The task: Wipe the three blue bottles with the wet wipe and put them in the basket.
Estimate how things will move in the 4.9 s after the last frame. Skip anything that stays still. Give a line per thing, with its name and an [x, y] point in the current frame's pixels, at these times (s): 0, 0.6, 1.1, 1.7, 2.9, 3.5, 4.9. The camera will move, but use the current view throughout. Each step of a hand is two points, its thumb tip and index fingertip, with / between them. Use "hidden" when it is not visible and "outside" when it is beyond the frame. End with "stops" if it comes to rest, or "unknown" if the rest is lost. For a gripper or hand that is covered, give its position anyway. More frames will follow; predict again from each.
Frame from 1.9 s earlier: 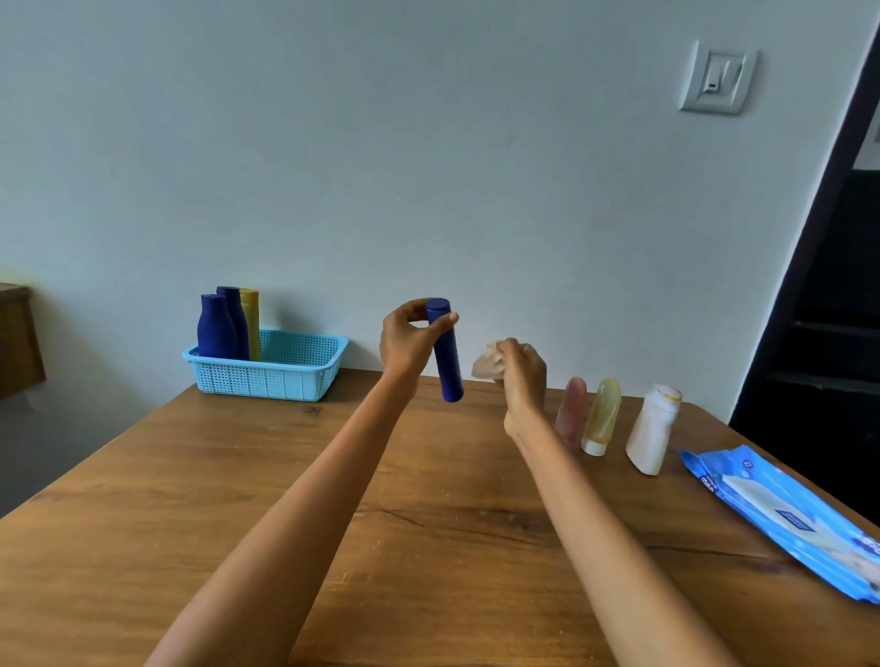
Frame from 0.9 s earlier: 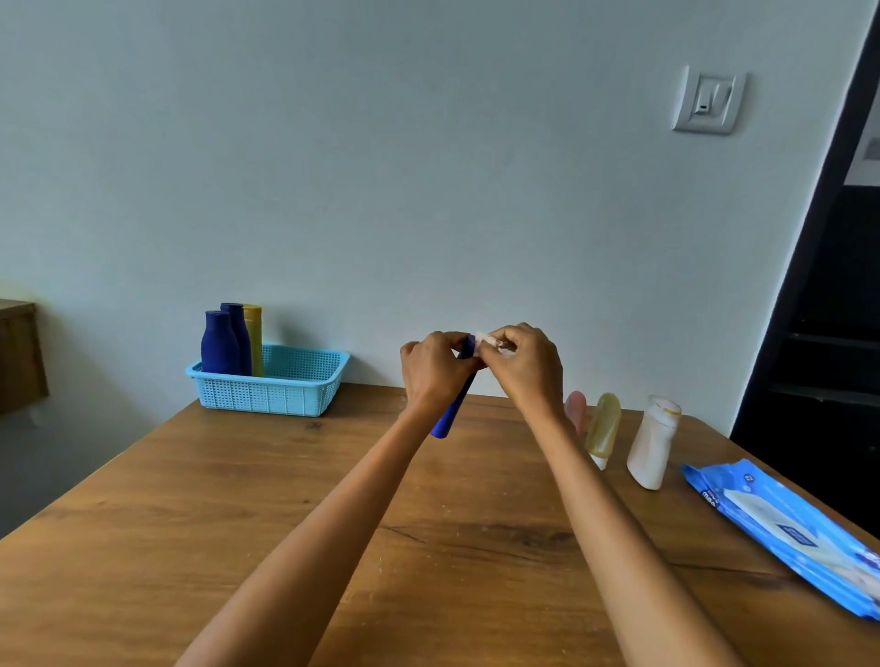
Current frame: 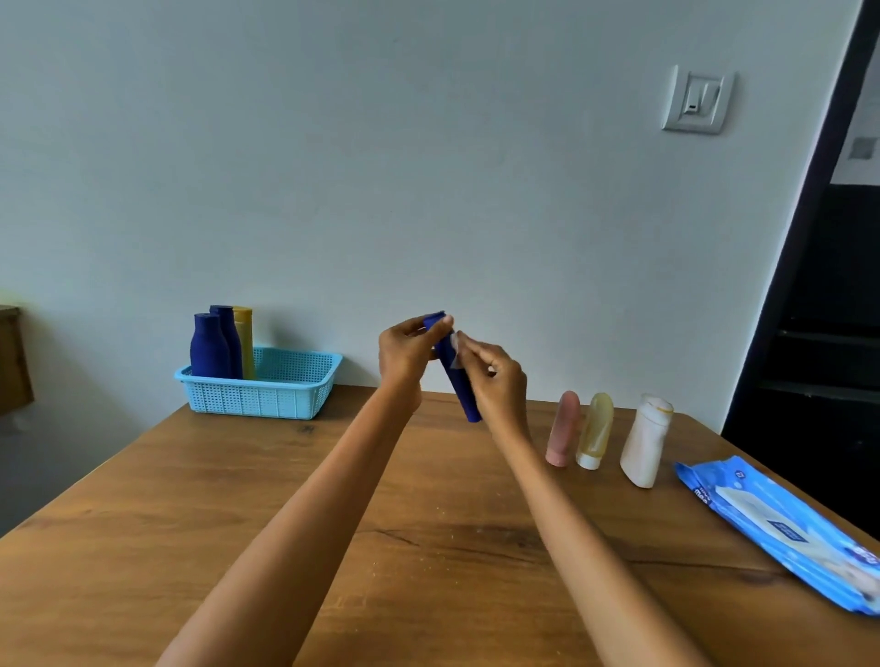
slim dark blue bottle: [454, 367] [441, 367] [437, 372] [450, 381] [389, 355] [259, 326] [273, 346]
crumpled white wet wipe: [457, 348] [439, 358] [463, 374] [461, 370] [442, 381] [309, 335] [385, 333]
left hand: [452, 319]/[443, 323] [443, 324]/[433, 330] [427, 328]/[418, 335] [439, 332]/[431, 338] [391, 317]/[374, 311] [284, 283]/[271, 275] [359, 322]/[363, 319]
right hand: [462, 345]/[457, 335] [443, 346]/[444, 330] [466, 362]/[462, 351] [469, 362]/[462, 346] [450, 372]/[446, 370] [313, 331]/[303, 335] [387, 331]/[382, 326]

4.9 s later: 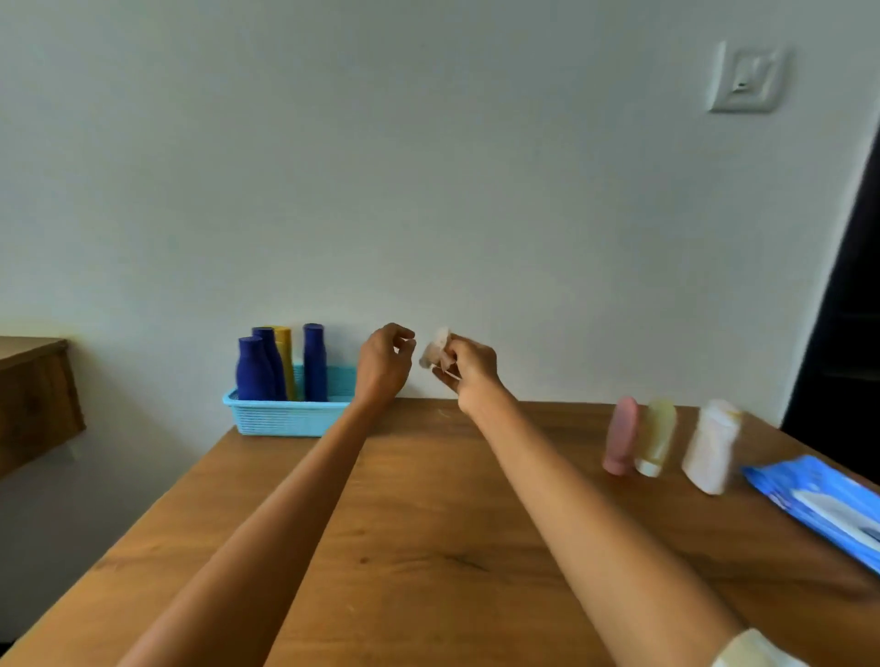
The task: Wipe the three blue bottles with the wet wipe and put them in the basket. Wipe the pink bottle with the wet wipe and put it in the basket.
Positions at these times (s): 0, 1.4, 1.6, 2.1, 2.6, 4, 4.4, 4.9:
crumpled white wet wipe: [436, 349] [622, 324] [555, 342] [525, 337] [532, 327] [528, 319] [550, 292] [558, 305]
pink bottle: [620, 436] [527, 348] [511, 333] [505, 324] [511, 325] [524, 317] [542, 325] [537, 323]
left hand: [406, 339]/[409, 335] [532, 362]/[540, 359] [509, 345]/[526, 339] [504, 335]/[525, 340] [510, 337]/[527, 340] [518, 333]/[536, 338] [533, 338]/[551, 344] [532, 336]/[547, 343]
right hand: [437, 347]/[433, 342] [630, 316]/[627, 315] [563, 326]/[550, 324] [528, 331]/[524, 329] [544, 318]/[537, 311] [533, 319]/[528, 311] [566, 309]/[561, 271] [581, 303]/[566, 283]

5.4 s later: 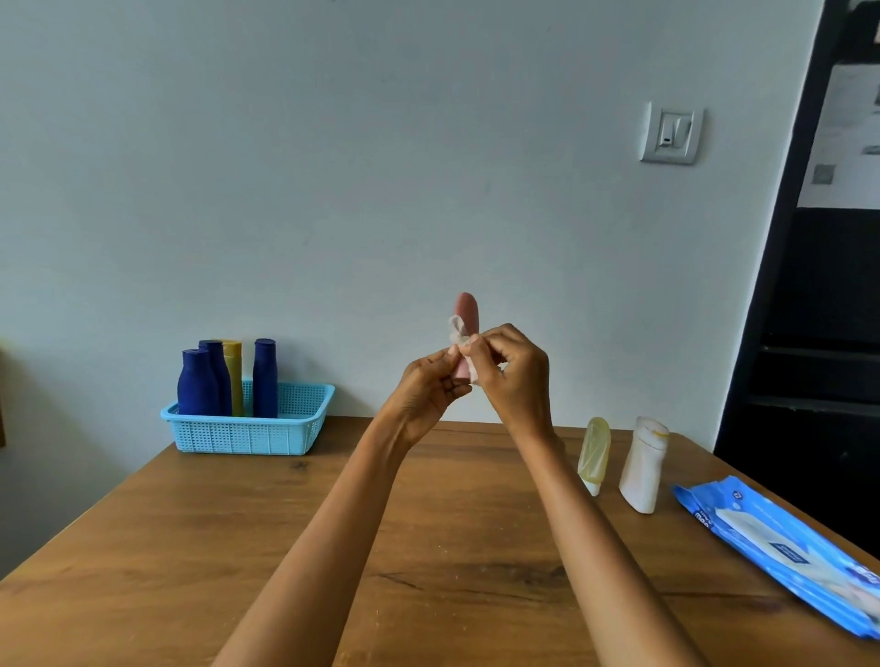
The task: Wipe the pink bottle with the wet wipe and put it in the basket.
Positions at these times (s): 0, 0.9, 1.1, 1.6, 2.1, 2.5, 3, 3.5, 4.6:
crumpled white wet wipe: [461, 337] [483, 319] [472, 345] [514, 326] [510, 313] [484, 310] [452, 348] [406, 292] [407, 277]
pink bottle: [466, 334] [464, 334] [453, 327] [487, 329] [487, 320] [471, 321] [454, 333] [416, 324] [415, 315]
left hand: [459, 350]/[476, 357] [468, 354]/[464, 340] [464, 348]/[443, 332] [485, 360]/[482, 339] [483, 354]/[478, 325] [477, 354]/[456, 330] [455, 359]/[456, 350] [425, 348]/[430, 341] [426, 341]/[408, 336]
right hand: [478, 335]/[471, 351] [483, 337]/[483, 314] [479, 344]/[472, 341] [505, 338]/[502, 329] [474, 324]/[472, 326] [485, 330]/[492, 322] [466, 357]/[464, 351] [416, 291]/[411, 297] [432, 277]/[420, 268]

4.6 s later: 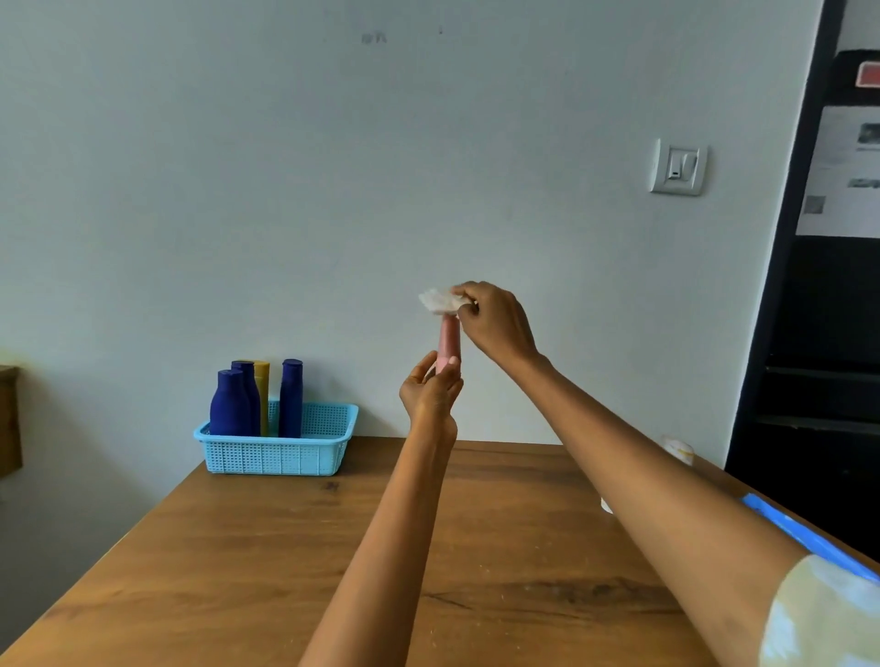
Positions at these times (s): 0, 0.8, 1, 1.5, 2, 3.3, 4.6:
crumpled white wet wipe: [443, 301] [433, 328] [417, 365] [427, 338] [439, 317] [465, 306] [444, 362]
pink bottle: [448, 337] [440, 348] [426, 370] [432, 332] [439, 337] [445, 349] [434, 350]
left hand: [460, 363]/[440, 358] [452, 364]/[429, 361] [438, 378]/[434, 367] [448, 362]/[449, 359] [439, 368]/[450, 366] [444, 360]/[453, 365] [437, 365]/[447, 364]
right hand: [468, 301]/[455, 293] [452, 316]/[442, 311] [432, 351]/[425, 352] [449, 330]/[432, 325] [464, 315]/[446, 307] [481, 308]/[474, 299] [461, 341]/[447, 349]

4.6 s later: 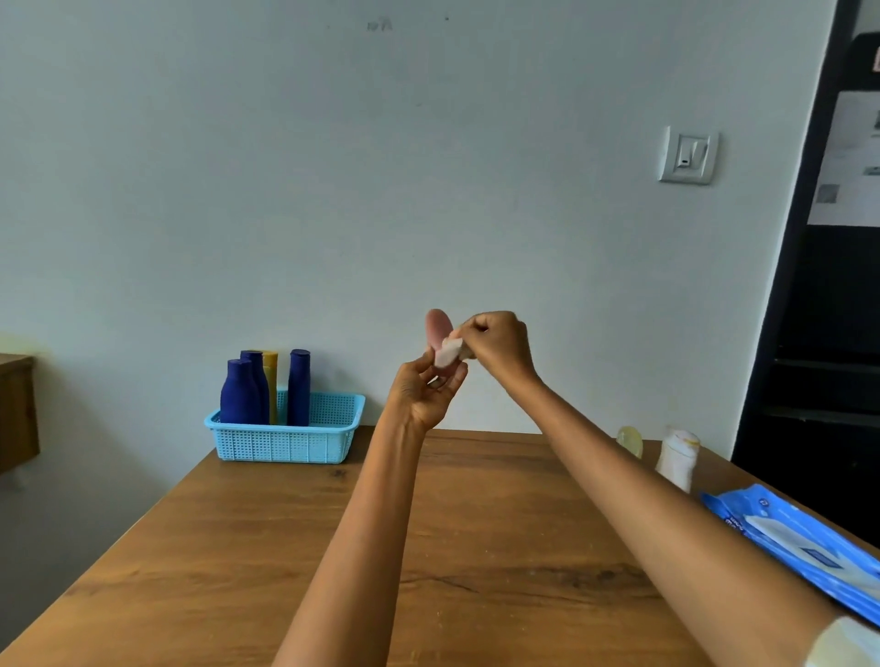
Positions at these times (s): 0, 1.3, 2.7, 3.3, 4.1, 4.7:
crumpled white wet wipe: [450, 351] [437, 359] [478, 377] [484, 380] [480, 352] [501, 346]
pink bottle: [440, 340] [434, 335] [453, 327] [455, 339] [473, 355] [499, 365]
left hand: [443, 355]/[453, 353] [439, 354]/[444, 356] [474, 351]/[455, 340] [478, 361]/[465, 351] [476, 373]/[483, 379] [498, 379]/[497, 383]
right hand: [467, 330]/[453, 338] [458, 334]/[445, 341] [472, 350]/[464, 357] [482, 363]/[478, 366] [492, 364]/[489, 353] [523, 361]/[515, 339]

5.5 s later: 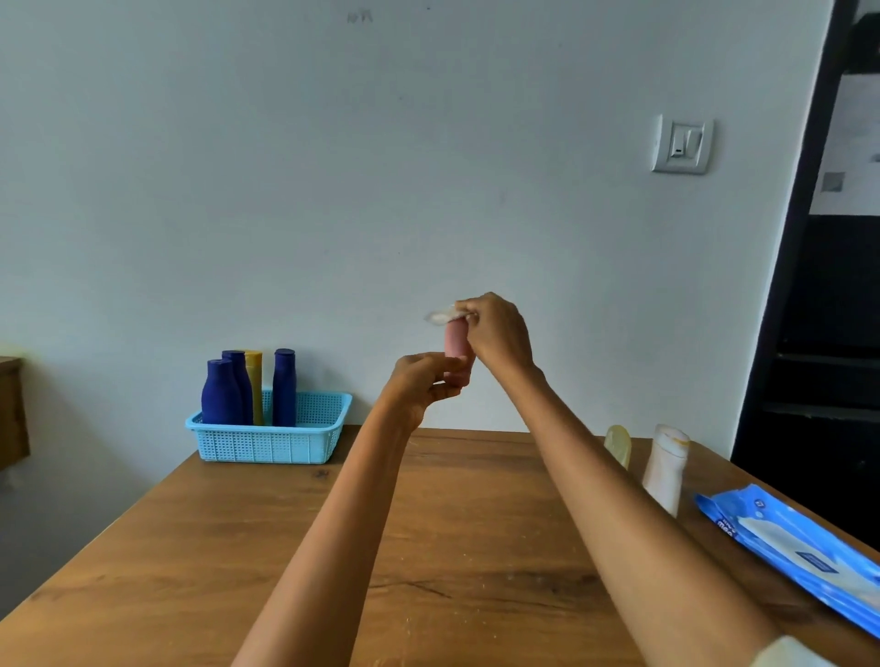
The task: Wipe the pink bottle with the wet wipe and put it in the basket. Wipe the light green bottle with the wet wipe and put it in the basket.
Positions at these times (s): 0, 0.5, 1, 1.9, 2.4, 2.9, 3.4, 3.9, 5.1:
crumpled white wet wipe: [447, 316] [463, 309] [437, 354] [454, 385] [398, 398] [366, 382] [370, 388] [383, 389] [556, 382]
pink bottle: [458, 347] [452, 344] [447, 340] [420, 353] [315, 362] [293, 393] [295, 402] hidden [313, 410]
light green bottle with white cap: [617, 448] [617, 448] [617, 448] [617, 448] [617, 448] [617, 448] [617, 448] [617, 448] [606, 465]
left hand: [463, 364]/[460, 365] [459, 364]/[453, 365] [450, 373]/[450, 374] [438, 381]/[420, 367] [331, 379]/[316, 370] [300, 416]/[282, 401] [288, 414]/[279, 409] [301, 393]/[282, 375] [594, 461]/[574, 455]
right hand: [477, 307]/[461, 298] [489, 307]/[474, 310] [447, 351]/[434, 348] [464, 392]/[455, 385] [404, 402]/[396, 393] [369, 385]/[362, 381] [375, 392]/[370, 383] [387, 395]/[380, 386] [562, 393]/[553, 377]

